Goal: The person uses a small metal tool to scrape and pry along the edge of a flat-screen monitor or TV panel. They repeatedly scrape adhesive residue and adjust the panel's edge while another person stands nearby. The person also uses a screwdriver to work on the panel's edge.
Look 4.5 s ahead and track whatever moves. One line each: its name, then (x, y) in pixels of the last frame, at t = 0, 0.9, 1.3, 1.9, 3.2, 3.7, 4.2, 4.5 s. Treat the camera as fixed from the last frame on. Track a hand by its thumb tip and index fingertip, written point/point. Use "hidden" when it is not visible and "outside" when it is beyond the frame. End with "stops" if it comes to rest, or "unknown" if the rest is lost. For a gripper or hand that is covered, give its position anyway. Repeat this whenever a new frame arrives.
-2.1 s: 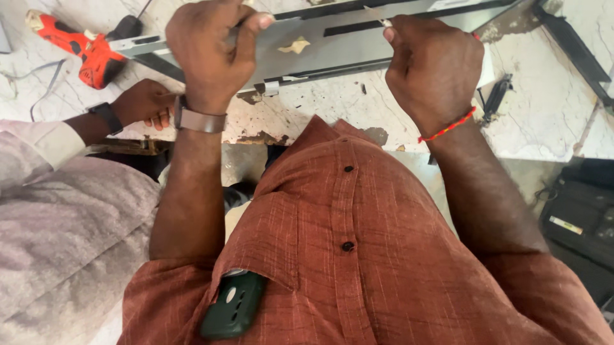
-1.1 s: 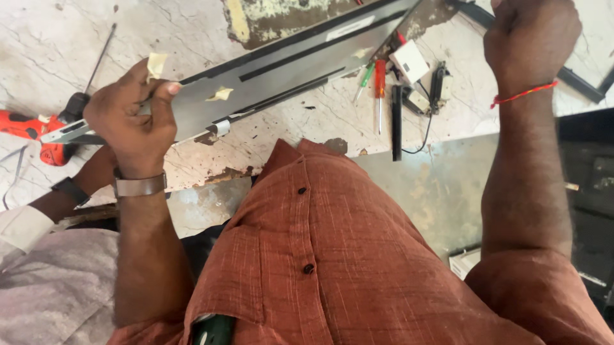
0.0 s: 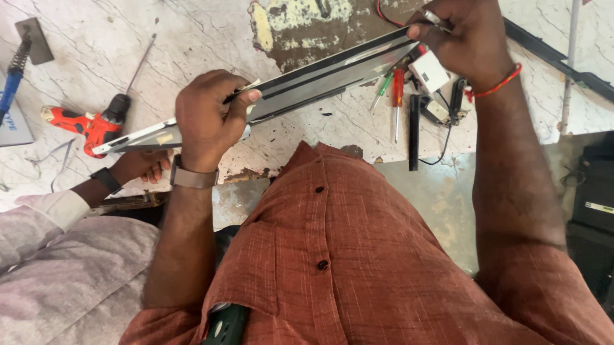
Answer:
flat grey display panel: (283, 94) (325, 83) (321, 84) (314, 88) (297, 84) (310, 38) (257, 55) (210, 90)
small silver craft knife: (435, 19) (471, 42) (474, 44) (470, 60) (460, 18) outside outside outside
small piece of cream masking tape: (249, 86) (262, 73) (269, 80) (266, 75) (257, 72) (148, 79) (154, 111) (135, 129)
left hand: (259, 89)/(248, 86) (266, 86)/(258, 71) (268, 91)/(261, 79) (268, 84)/(258, 72) (261, 85)/(251, 69) (184, 89)/(160, 78) (186, 103)/(171, 99) (160, 129)/(158, 114)
right hand: (413, 33)/(416, 25) (443, 25)/(444, 22) (447, 28)/(446, 34) (429, 44)/(446, 41) (425, 31)/(435, 24) outside outside outside

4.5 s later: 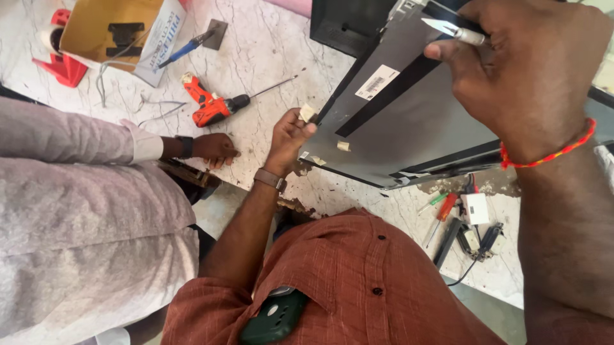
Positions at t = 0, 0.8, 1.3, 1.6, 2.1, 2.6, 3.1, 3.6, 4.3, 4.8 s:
flat grey display panel: (408, 117) (359, 135) (358, 130) (363, 129) (372, 131) (383, 130) stops
small silver craft knife: (462, 34) (377, 41) (375, 34) (379, 33) (398, 36) (447, 71) (445, 78) (447, 79) stops
small piece of cream masking tape: (307, 112) (263, 125) (217, 138) (217, 138) (217, 138) hidden hidden hidden hidden hidden
left hand: (311, 123)/(313, 115) (252, 109)/(244, 95) (317, 73)/(295, 49) (324, 54)/(311, 39) (327, 51)/(315, 17) (331, 50)/(336, 24) (334, 50)/(339, 33) (334, 53)/(337, 30) (336, 56)/(337, 31) (337, 59)/(339, 35)
right hand: (438, 48)/(466, 31) (371, 62)/(388, 47) (370, 52)/(380, 36) (376, 49)/(385, 34) (383, 52)/(385, 30) (417, 83)/(426, 58) (417, 88)/(426, 68) stops

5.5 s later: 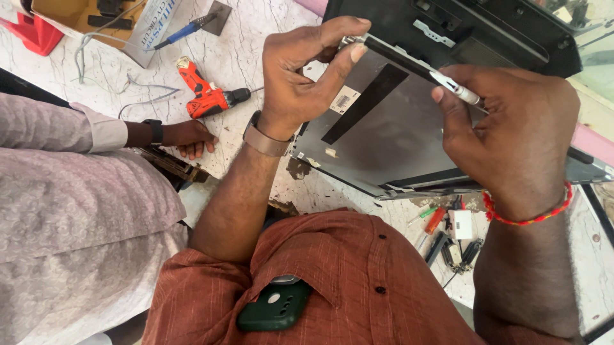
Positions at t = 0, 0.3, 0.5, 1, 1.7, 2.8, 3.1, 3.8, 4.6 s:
flat grey display panel: (398, 131) (400, 132) (402, 132) (401, 133) (402, 132) (460, 147) (462, 139) (429, 131) (416, 135)
small silver craft knife: (460, 91) (463, 92) (463, 92) (470, 80) (459, 87) (344, 88) (351, 72) outside (538, 194)
left hand: (358, 48)/(361, 21) (356, 48)/(362, 24) (357, 49)/(364, 25) (357, 51)/(363, 26) (354, 43)/(365, 22) (347, 44)/(355, 51) (355, 47)/(361, 52) (336, 41)/(339, 30) (356, 31)/(342, 31)
right hand: (440, 93)/(449, 73) (439, 94)/(451, 74) (440, 93)/(451, 74) (435, 92)/(447, 59) (437, 89)/(448, 71) (380, 51)/(397, 57) (391, 50)/(405, 40) outside (505, 159)/(513, 156)

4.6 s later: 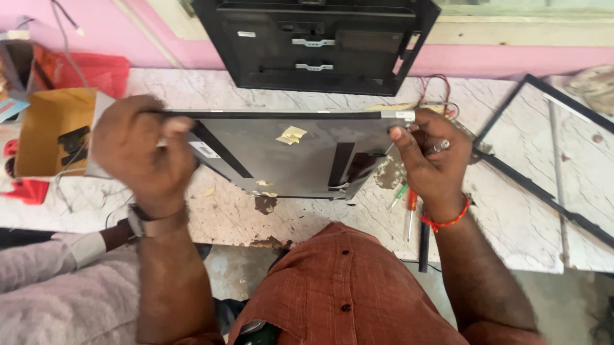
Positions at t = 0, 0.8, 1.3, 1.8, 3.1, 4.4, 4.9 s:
flat grey display panel: (293, 153) (215, 180) (211, 191) (210, 190) (208, 194) (240, 173) (237, 171)
small silver craft knife: (437, 147) (395, 150) (366, 168) (358, 175) (355, 183) hidden hidden
left hand: (180, 108)/(170, 114) (301, 161)/(293, 141) (308, 188)/(300, 168) (313, 188)/(300, 166) (317, 188)/(297, 163) (301, 161)/(288, 131) (299, 158)/(287, 128)
right hand: (395, 129)/(401, 123) (411, 156)/(399, 141) (407, 178)/(364, 169) (410, 184)/(367, 174) (406, 201)/(366, 180) (402, 174)/(386, 164) (392, 160)/(382, 156)

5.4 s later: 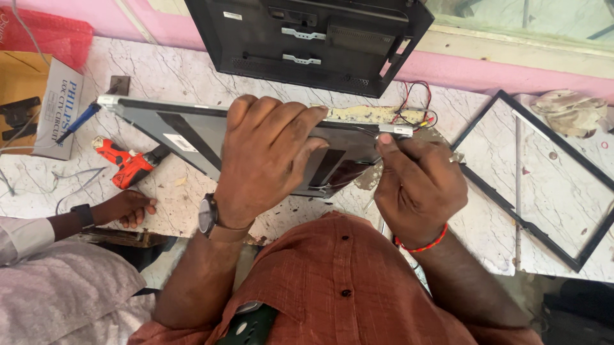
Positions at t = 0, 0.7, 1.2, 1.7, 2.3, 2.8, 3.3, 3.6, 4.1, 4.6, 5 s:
left hand: (325, 141)/(321, 107) (324, 134)/(320, 103) (316, 121)/(320, 104) (301, 125)/(319, 109) (290, 131)/(318, 102) (309, 126)/(315, 93) (327, 134)/(320, 107) (353, 137)/(333, 109) (370, 135)/(364, 118) (363, 131)/(356, 117) (368, 133)/(363, 118)
right hand: (395, 149)/(387, 140) (404, 150)/(406, 145) (409, 148)/(413, 143) (403, 148)/(407, 140) (404, 147)/(403, 137) (398, 138)/(396, 138) (396, 144)/(414, 130) (392, 132)/(402, 114) (386, 132)/(396, 114) stops

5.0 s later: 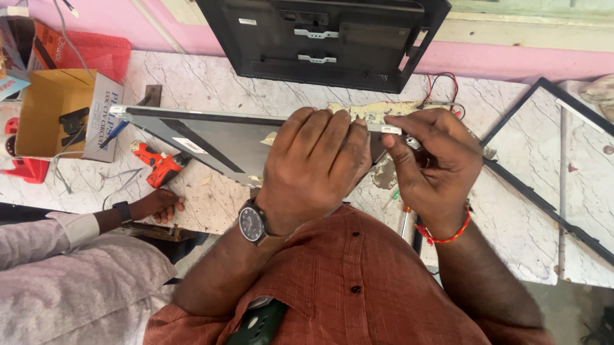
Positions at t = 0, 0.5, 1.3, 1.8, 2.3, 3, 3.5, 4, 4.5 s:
flat grey display panel: (257, 151) (259, 152) (253, 157) (269, 175) (269, 172) (270, 161) (273, 161) stops
small silver craft knife: (412, 142) (409, 142) (411, 147) (406, 149) (406, 150) (391, 152) (389, 135) (401, 138) (408, 147)
left hand: (363, 137)/(356, 122) (362, 136)/(354, 122) (349, 142)/(367, 126) (353, 139)/(350, 134) (320, 124)/(335, 109) (277, 136)/(272, 116) (283, 134)/(279, 113) (290, 135)/(282, 114) (295, 135)/(284, 115)
right hand: (383, 137)/(392, 118) (381, 137)/(390, 119) (381, 142)/(390, 123) (377, 146)/(385, 129) (378, 147)/(385, 128) (376, 142)/(376, 130) (375, 138)/(386, 127) (382, 135)/(389, 129) (385, 135)/(389, 133)

